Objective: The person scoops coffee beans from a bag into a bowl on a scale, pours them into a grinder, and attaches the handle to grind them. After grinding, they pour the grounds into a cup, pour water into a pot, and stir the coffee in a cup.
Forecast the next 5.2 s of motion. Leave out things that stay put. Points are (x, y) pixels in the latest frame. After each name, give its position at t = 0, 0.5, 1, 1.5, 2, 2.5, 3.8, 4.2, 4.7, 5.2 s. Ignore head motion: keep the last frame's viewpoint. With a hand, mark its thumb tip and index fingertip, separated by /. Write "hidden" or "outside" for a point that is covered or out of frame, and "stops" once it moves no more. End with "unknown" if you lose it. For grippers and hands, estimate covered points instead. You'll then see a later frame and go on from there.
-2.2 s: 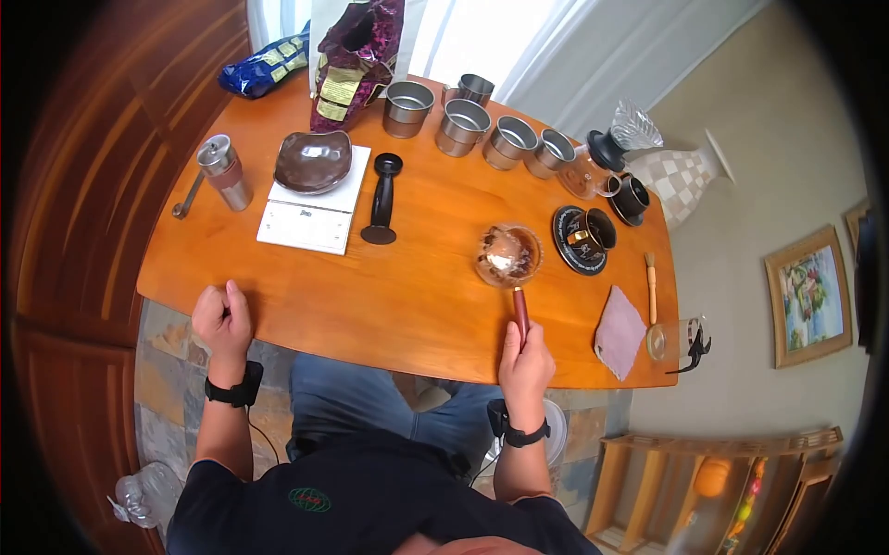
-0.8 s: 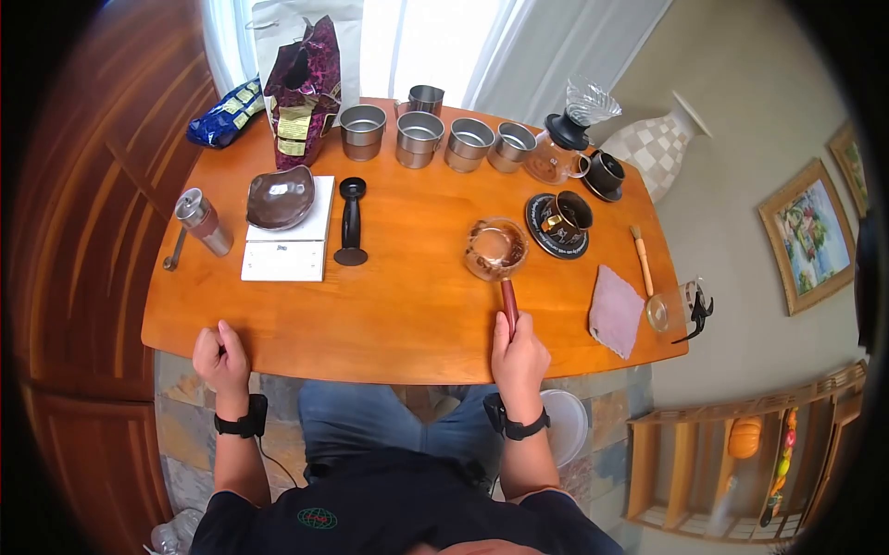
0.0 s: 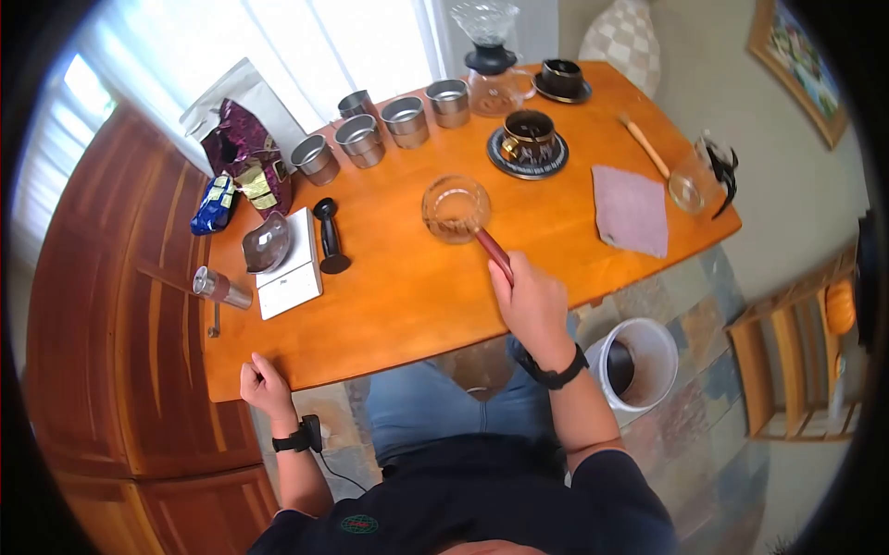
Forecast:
glass pot with wooden handle: (456, 210) (467, 212) (461, 208) (460, 205) (461, 206) (452, 220) (469, 221) (473, 230) (447, 242) (437, 246)
left hand: (253, 352)/(263, 375) (253, 354)/(265, 374) (258, 360)/(269, 381) (263, 363)/(272, 384) (263, 367)/(274, 385) (263, 368)/(274, 385) stops
right hand: (494, 266)/(509, 269) (493, 264)/(510, 269) (492, 263)/(508, 264) (493, 265)/(505, 258) (496, 266)/(509, 260) (492, 278)/(502, 270) (511, 278)/(520, 264) (516, 285)/(523, 272) (490, 298)/(493, 282) (482, 300)/(482, 280)

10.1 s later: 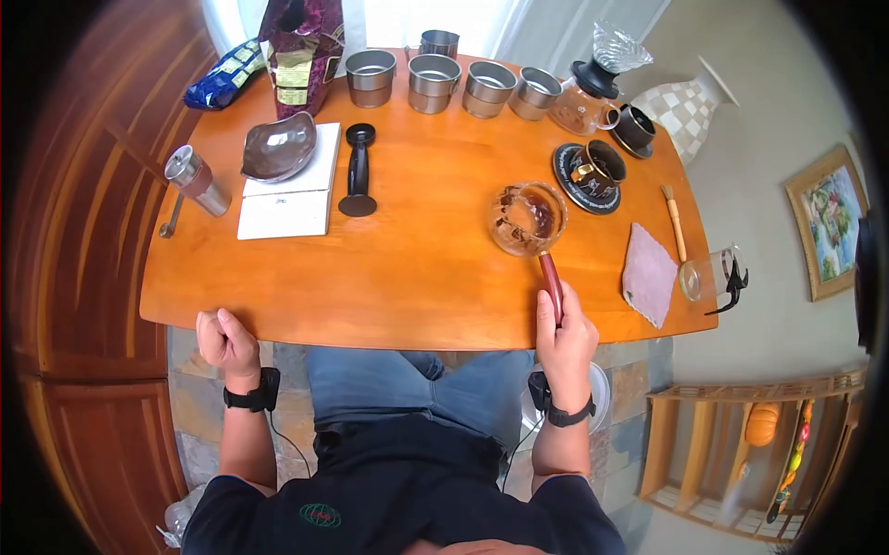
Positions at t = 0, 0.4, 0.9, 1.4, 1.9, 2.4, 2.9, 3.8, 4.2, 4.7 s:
glass pot with wooden handle: (528, 221) (526, 231) (522, 219) (509, 222) (513, 219) (507, 220) (528, 220) (508, 236) (494, 208) (520, 215)
right hand: (547, 295)/(557, 280) (548, 306)/(556, 290) (543, 299)/(551, 283) (532, 301)/(541, 284) (535, 300)/(545, 282) (530, 300)/(540, 281) (542, 299)/(552, 282) (537, 309)/(544, 292) (521, 285)/(530, 267) (535, 292)/(545, 274)

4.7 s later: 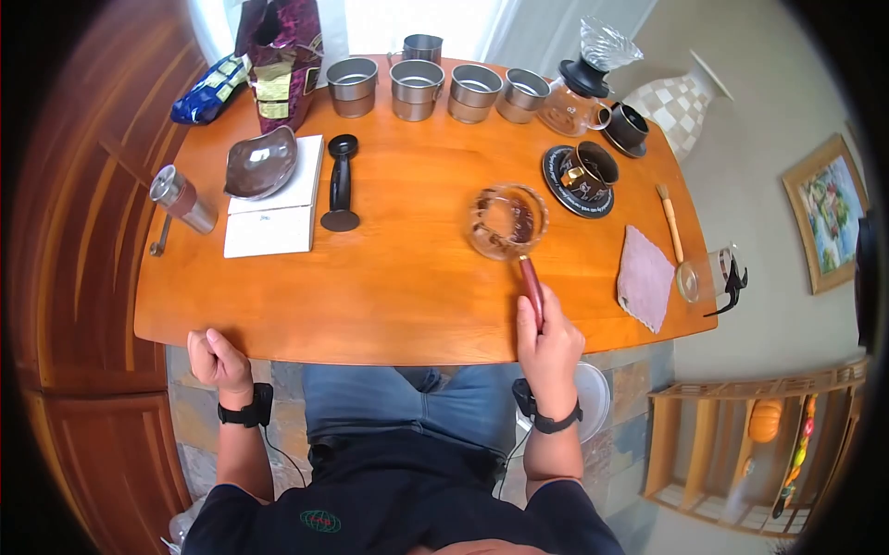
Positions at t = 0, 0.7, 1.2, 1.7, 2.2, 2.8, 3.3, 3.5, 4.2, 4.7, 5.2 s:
glass pot with wooden handle: (507, 223) (490, 231) (498, 228) (479, 232) (501, 227) (502, 238) (501, 229) (502, 247) (504, 251) (492, 251) (489, 249)
right hand: (524, 303)/(535, 284) (515, 309)/(525, 292) (523, 306)/(532, 289) (508, 315)/(517, 295) (522, 307)/(532, 289) (529, 319)/(538, 299) (525, 311)/(535, 291) (533, 322)/(540, 302) (532, 325)/(539, 304) (525, 328)/(531, 308) (520, 327)/(527, 309)

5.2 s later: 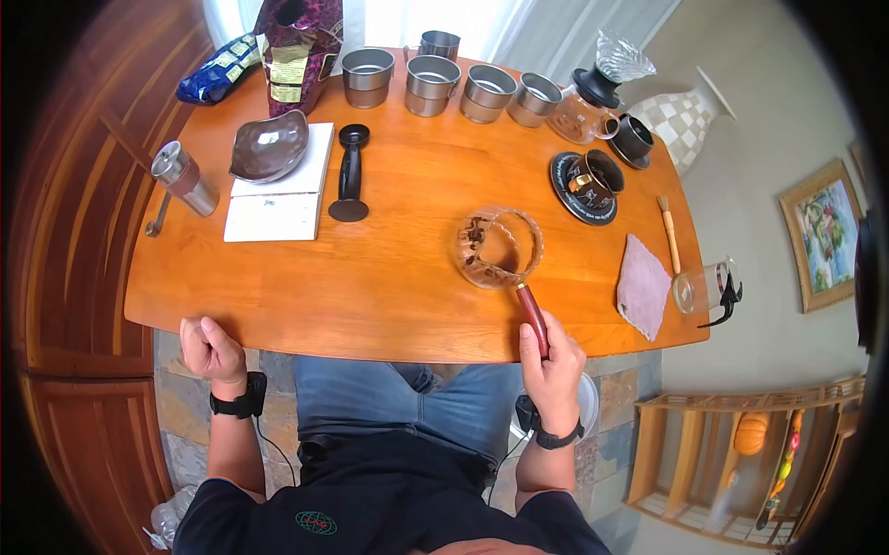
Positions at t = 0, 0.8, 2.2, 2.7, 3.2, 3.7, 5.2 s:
glass pot with wooden handle: (497, 248) (497, 249) (499, 250) (497, 237) (513, 235) stops
left hand: (203, 316)/(215, 339) (203, 315)/(215, 339) (202, 316)/(216, 338) (203, 315)/(215, 338) (205, 316)/(216, 337) (203, 317)/(215, 337) (233, 338)/(240, 355)
right hand: (525, 328)/(532, 310) (524, 330)/(531, 312) (524, 330)/(533, 312) (520, 321)/(528, 302) (529, 316)/(538, 298) (531, 312)/(539, 295) (536, 303)/(543, 288)

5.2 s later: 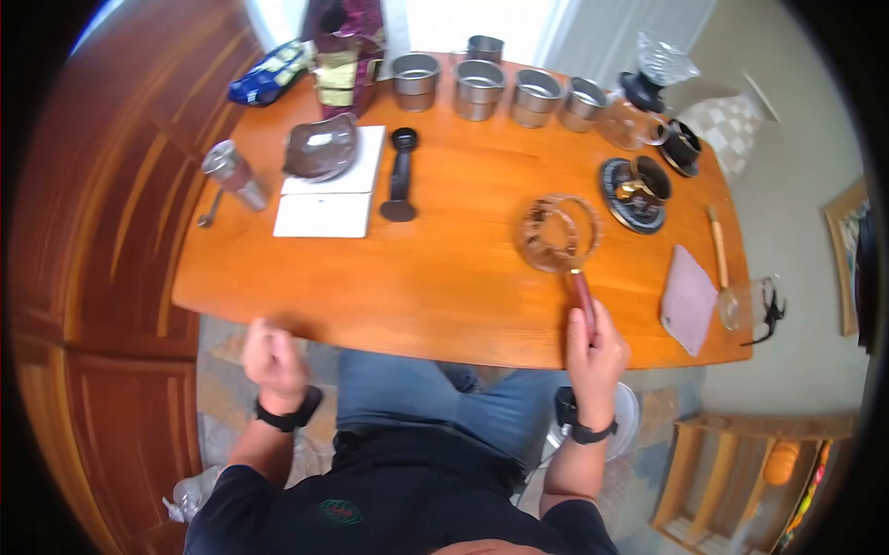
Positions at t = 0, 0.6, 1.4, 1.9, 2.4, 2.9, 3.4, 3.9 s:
glass pot with wooden handle: (558, 234) (565, 230) (559, 241) (541, 245) (546, 241) (559, 264) (714, 197) (701, 171)
left hand: (278, 326)/(284, 343) outside/(465, 542) (277, 269)/(263, 311) (308, 258)/(290, 285) (314, 258)/(294, 281) (316, 263)/(297, 283) (314, 270)/(294, 290) (315, 272)/(294, 292)
right hand: (579, 310)/(587, 295) (585, 306)/(591, 294) (570, 323)/(581, 310) (560, 326)/(569, 308) (565, 319)/(568, 318) (596, 336)/(579, 337) (734, 274)/(721, 266) (718, 223)/(719, 222)

